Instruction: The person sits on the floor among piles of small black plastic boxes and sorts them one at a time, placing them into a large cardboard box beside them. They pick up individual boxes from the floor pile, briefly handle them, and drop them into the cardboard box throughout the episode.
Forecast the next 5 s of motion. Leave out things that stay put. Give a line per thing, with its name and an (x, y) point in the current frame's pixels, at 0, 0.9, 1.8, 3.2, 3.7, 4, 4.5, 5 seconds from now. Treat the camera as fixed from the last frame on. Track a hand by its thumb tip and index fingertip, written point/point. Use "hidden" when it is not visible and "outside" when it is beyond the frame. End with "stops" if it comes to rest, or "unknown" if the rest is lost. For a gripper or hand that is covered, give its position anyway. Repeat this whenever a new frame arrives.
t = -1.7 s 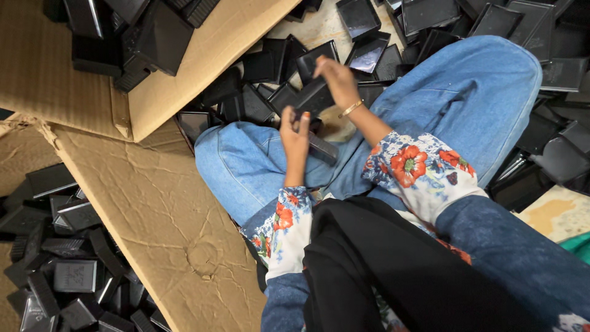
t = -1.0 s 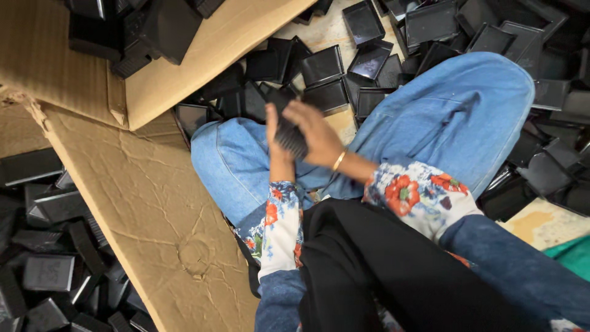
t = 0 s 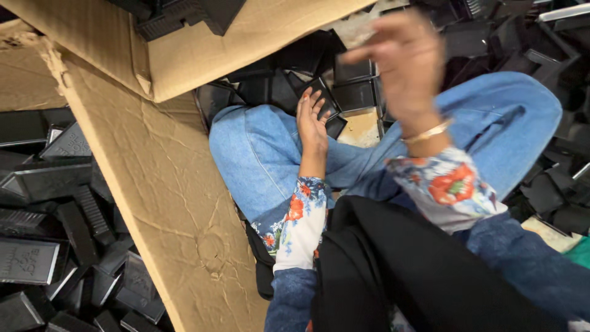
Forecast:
black ribbed plastic box base: (320, 97) (316, 119) (320, 101) (295, 112) (289, 118) (301, 120) stops
black plastic box lid: hidden (333, 109) (338, 96) (332, 98) (312, 105) (320, 91) (308, 101) (303, 103)
left hand: (306, 98)/(310, 89) (314, 105)/(327, 98) (315, 115)/(308, 93) (295, 103)/(291, 94) (278, 103)/(288, 94) (295, 103)/(308, 101) (288, 103)/(296, 96) (294, 98)/(292, 91)
right hand: (398, 51)/(374, 36) (338, 131)/(337, 85) (330, 120)/(345, 62) (334, 96)/(336, 80) (311, 128)/(316, 84) (313, 103)/(322, 74) (305, 126)/(312, 95) (307, 112)/(314, 94)

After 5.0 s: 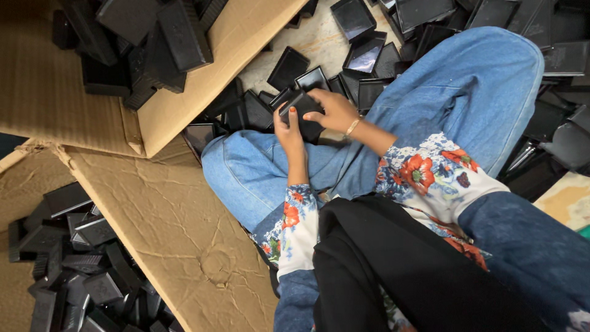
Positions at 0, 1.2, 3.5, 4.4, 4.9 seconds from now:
black plastic box lid: hidden hidden (315, 114) (282, 105) (305, 106)
left hand: (291, 108)/(289, 101) (241, 135)/(235, 127) (319, 113)/(314, 106) (266, 106)/(291, 90) (302, 100)/(298, 94)
right hand: (306, 118)/(310, 98) (313, 106)/(298, 84) (343, 39)/(340, 12) (340, 73)/(348, 59) (401, 21)/outside

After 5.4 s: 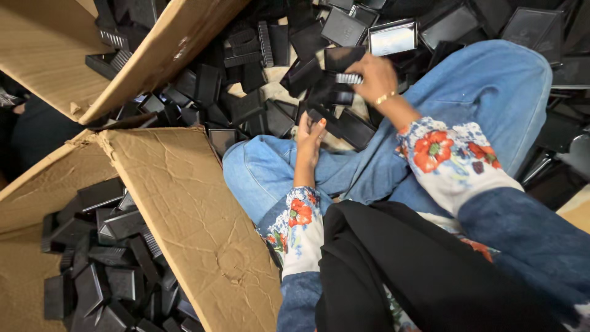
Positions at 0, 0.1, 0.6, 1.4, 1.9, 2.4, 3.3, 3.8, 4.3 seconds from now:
black plastic box lid: (322, 118) (325, 120) (320, 120) (331, 138) (330, 135) (332, 133) (333, 135) (333, 138) (321, 142)
black ribbed plastic box base: (336, 88) (329, 97) (319, 109) (336, 134) (334, 131) (337, 129) (338, 126) (340, 129) (321, 132)
left hand: (322, 120)/(315, 107) (326, 122)/(318, 107) (322, 123)/(315, 108) (328, 131)/(333, 119) (326, 127)/(326, 116) (330, 129)/(328, 116) (331, 133)/(320, 114) (327, 135)/(321, 116) (304, 127)/(309, 125)
right hand: (347, 86)/(349, 75) (337, 101)/(337, 88) (320, 120)/(315, 94) (320, 117)/(318, 105) (318, 109)/(316, 98) (319, 110)/(320, 101) (317, 110)/(318, 98) (317, 117)/(317, 107) (308, 133)/(307, 105)

